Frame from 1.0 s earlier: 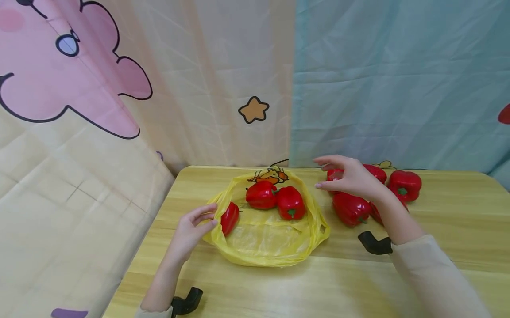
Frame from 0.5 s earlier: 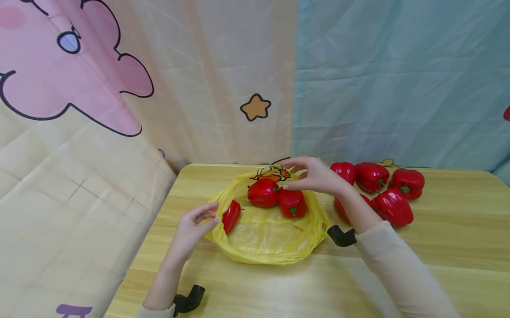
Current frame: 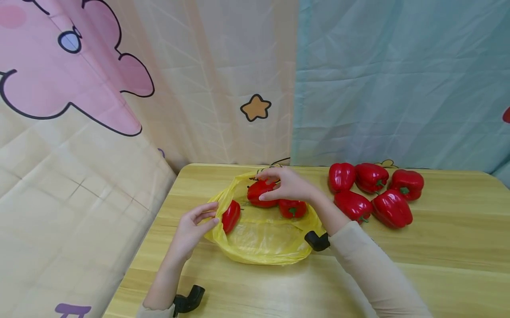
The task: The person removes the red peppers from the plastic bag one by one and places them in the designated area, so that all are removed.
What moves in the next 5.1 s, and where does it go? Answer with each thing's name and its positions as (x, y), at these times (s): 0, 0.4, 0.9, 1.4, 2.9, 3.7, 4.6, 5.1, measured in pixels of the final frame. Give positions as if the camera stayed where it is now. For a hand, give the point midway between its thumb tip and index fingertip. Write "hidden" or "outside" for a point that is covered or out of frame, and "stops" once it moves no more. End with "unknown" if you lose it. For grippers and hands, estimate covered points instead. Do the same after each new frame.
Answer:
red bell pepper: (230, 217) (230, 217) (230, 217) (230, 217) (230, 220) (233, 220) (237, 215) (241, 211)
right hand: (256, 188) (243, 200) (234, 205) (229, 206) (225, 212) (228, 208) (237, 206) (242, 202)

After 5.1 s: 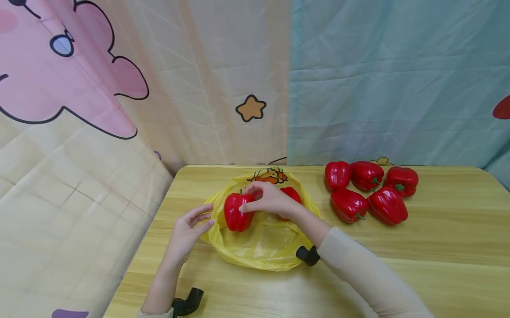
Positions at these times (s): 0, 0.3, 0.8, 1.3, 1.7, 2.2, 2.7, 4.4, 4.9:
red bell pepper: (238, 212) (241, 209) (246, 207) (256, 203) (266, 199) (284, 196) (302, 190) (387, 189) (412, 195)
right hand: (239, 203) (242, 201) (248, 197) (260, 194) (271, 190) (289, 188) (309, 181) (403, 180) (427, 186)

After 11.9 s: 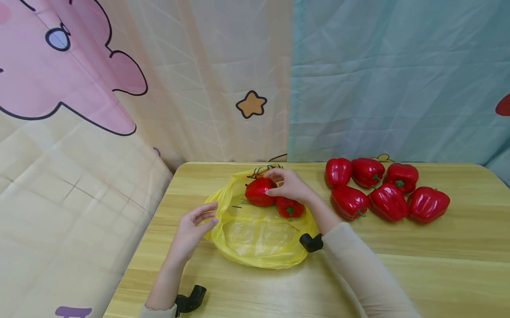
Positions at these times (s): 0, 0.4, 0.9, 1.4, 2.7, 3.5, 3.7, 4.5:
red bell pepper: (261, 192) (260, 193) (255, 196) (254, 196) (247, 206) (246, 202) (249, 201) (260, 200)
right hand: (263, 186) (262, 188) (255, 192) (253, 195) (243, 206) (245, 202) (249, 200) (263, 199)

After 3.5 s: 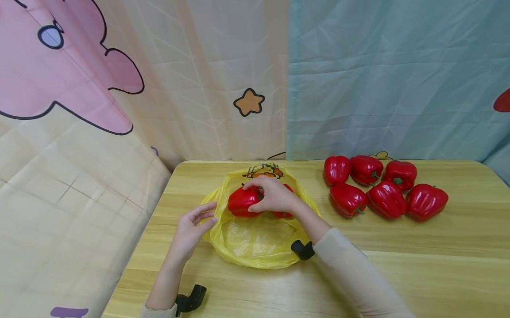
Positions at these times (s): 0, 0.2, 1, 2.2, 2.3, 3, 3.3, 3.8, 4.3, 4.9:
red bell pepper: (245, 201) (247, 200) (258, 199) (290, 200) (293, 201) (319, 207) (331, 211) (345, 220) (353, 226) (355, 231)
right hand: (243, 201) (247, 199) (261, 198) (296, 200) (300, 201) (328, 207) (340, 210) (354, 218) (361, 225) (363, 228)

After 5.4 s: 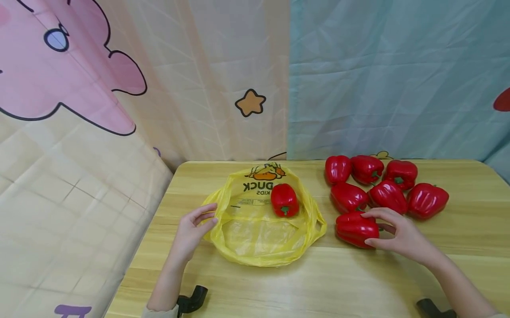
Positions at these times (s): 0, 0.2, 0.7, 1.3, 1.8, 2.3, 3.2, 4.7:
right hand: (364, 229) (363, 229) (364, 230) (364, 220) (347, 209) (316, 200) (273, 193) (272, 202)

